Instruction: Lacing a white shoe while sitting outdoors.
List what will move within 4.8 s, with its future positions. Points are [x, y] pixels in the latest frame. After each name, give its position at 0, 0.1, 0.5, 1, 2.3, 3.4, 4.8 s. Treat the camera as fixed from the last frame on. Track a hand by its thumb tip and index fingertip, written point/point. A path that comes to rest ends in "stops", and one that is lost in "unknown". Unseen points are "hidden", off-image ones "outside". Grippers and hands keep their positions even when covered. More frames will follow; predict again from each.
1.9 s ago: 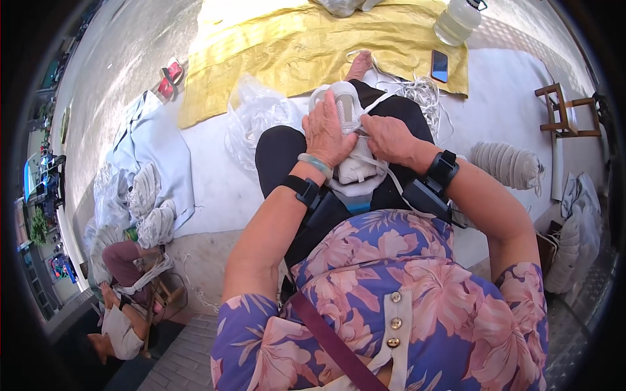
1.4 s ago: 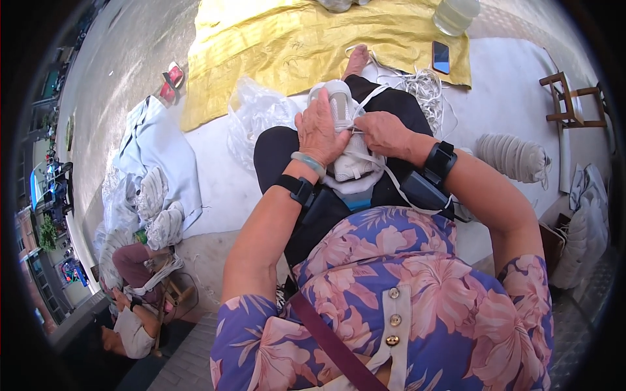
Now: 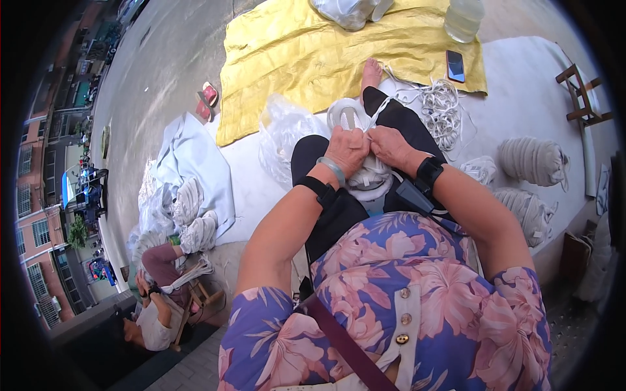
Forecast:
white shoelace: [367, 132] [362, 135] [330, 146] [323, 149] [363, 150] [414, 176] [376, 151]
left hand: [362, 145]/[361, 144] [351, 156]/[349, 157] [170, 218]/[177, 222] [160, 157]/[176, 162] [374, 162]/[372, 142] [406, 186]/[395, 189] [402, 189]/[394, 197]
right hand: [369, 142]/[371, 140] [372, 143]/[374, 141] [369, 140]/[375, 139] [383, 144]/[387, 154] [366, 154]/[362, 147] unknown

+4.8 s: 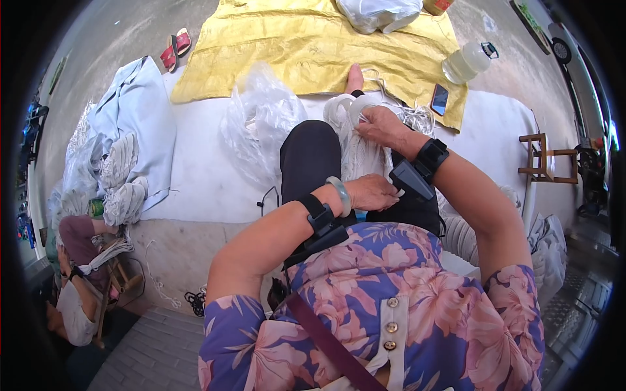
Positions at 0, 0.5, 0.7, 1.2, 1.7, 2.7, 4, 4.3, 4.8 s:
white sneaker: [366, 142] [363, 142] [363, 141] [367, 142] [371, 144] [382, 143] stops
white shoelace: [377, 156] [376, 156] [377, 155] [376, 156] [375, 161] [381, 149] [378, 155] [379, 168] [373, 169]
left hand: [397, 200]/[384, 205] [397, 198]/[384, 205] [398, 197]/[384, 205] [399, 195]/[385, 205] [436, 219]/[417, 227] [434, 198]/[422, 207] [435, 208]/[431, 201] [423, 229]/[416, 221] [426, 240]/[424, 230]
right hand: [360, 129]/[361, 126] [355, 132]/[359, 132] [364, 134]/[365, 134] [364, 126]/[364, 128] [364, 125]/[371, 120] [385, 165]/[391, 153] [366, 156]/[365, 162] [379, 169]/[378, 172] [366, 155]/[363, 152]

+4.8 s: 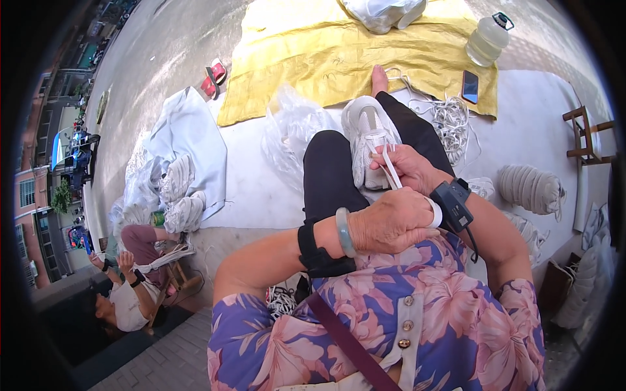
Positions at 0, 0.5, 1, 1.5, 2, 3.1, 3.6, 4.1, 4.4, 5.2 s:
white shoelace: [389, 168] [378, 150] [380, 150] [377, 150] [390, 143] [376, 145] [374, 141] [370, 144] [365, 144] [364, 145]
left hand: [426, 236]/[426, 226] [288, 200]/[297, 195] [259, 169]/[254, 166] [342, 169]/[340, 165] [205, 188]/[204, 186] [374, 165]/[374, 173] [379, 151]/[380, 157] [350, 155]/[352, 159] [329, 151]/[330, 158] [353, 149]/[354, 152]
right hand: [377, 155]/[375, 153] [456, 165]/[455, 163] [466, 145]/[466, 137] [457, 159]/[457, 155] [367, 3]/outside [407, 144]/[403, 150] [394, 134]/[394, 135] [394, 137]/[393, 133] [388, 138]/[389, 129] [384, 137]/[378, 131]

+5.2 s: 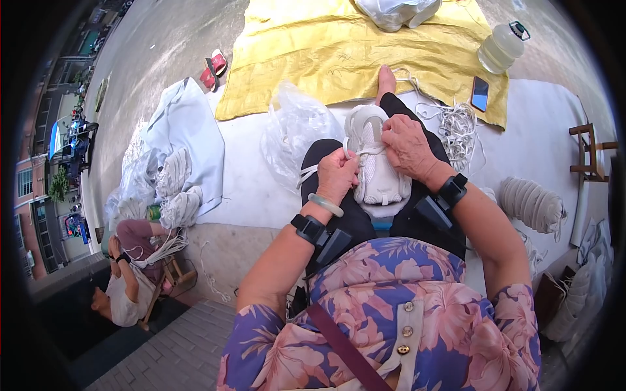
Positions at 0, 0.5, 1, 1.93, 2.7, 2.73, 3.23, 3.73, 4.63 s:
left hand: [357, 157]/[358, 161] [359, 151]/[353, 154] [360, 152]/[355, 149] [372, 164]/[356, 150] [363, 175]/[353, 147] [362, 175]/[352, 147] [360, 180]/[350, 152] stops
right hand: [390, 147]/[385, 140] [391, 153]/[391, 146] [389, 170]/[405, 163] [412, 156]/[406, 149] [416, 137]/[411, 136] [410, 143]/[406, 145] [400, 150]/[398, 154] [396, 145]/[398, 147] [396, 156]/[397, 152]

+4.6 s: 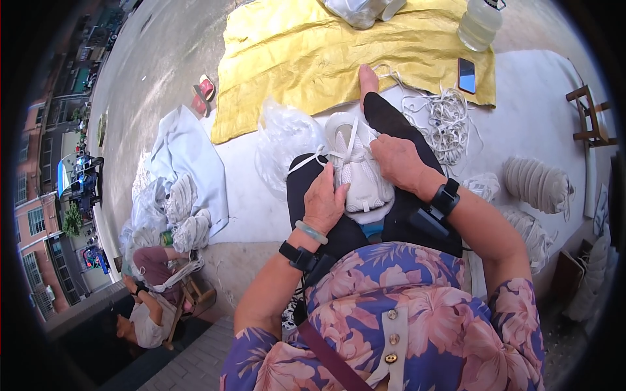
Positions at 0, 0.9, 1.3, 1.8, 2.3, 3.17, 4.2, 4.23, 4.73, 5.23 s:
white shoelace: [352, 153] [343, 153] [346, 153] [343, 151] [393, 154] [358, 160] [372, 168] stops
left hand: [343, 186]/[331, 163] [338, 173]/[333, 171] [343, 172]/[338, 169] [343, 166]/[346, 160] [347, 171]/[350, 160] [320, 166]/[316, 147] [346, 167]/[341, 156] [345, 168]/[340, 156] [341, 175]/[335, 164] [347, 172]/[350, 163]
right hand: [378, 157]/[378, 153] [359, 164]/[359, 159] [349, 171]/[353, 168] [349, 167]/[351, 167] [505, 212]/[509, 214] [398, 187]/[399, 182] [498, 211]/[497, 207] [498, 213]/[497, 209] [472, 225]/[473, 216] [397, 186]/[400, 180]

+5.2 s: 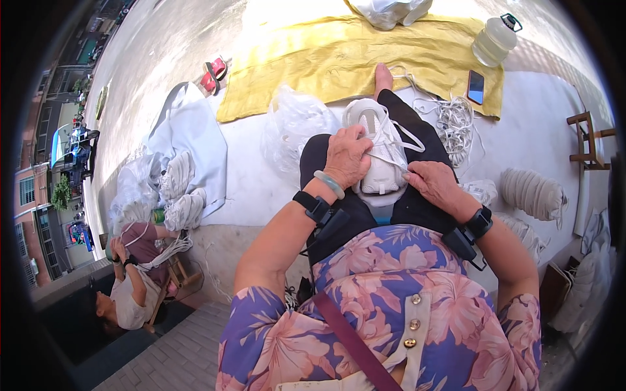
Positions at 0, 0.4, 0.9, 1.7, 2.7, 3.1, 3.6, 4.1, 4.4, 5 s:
white shoelace: [387, 159] [389, 168] [381, 162] [386, 158] [389, 142] [389, 147] [372, 151] [355, 156] [366, 153] [379, 140]
left hand: [365, 157]/[369, 150] [366, 157]/[375, 149] [360, 145]/[361, 139] [354, 157]/[356, 153] [386, 149]/[382, 150] [389, 153]/[382, 152] [339, 168]/[332, 173] [241, 219]/[236, 218] [331, 162]/[332, 146] [367, 161]/[366, 141]
right hand: [412, 176]/[415, 171] [401, 189]/[409, 191] [391, 178]/[392, 194] [432, 177]/[439, 179] [394, 158]/[397, 149] [399, 156]/[397, 152] [400, 158]/[393, 142] [394, 162]/[393, 144] [395, 131]/[405, 123] [401, 130]/[398, 122]

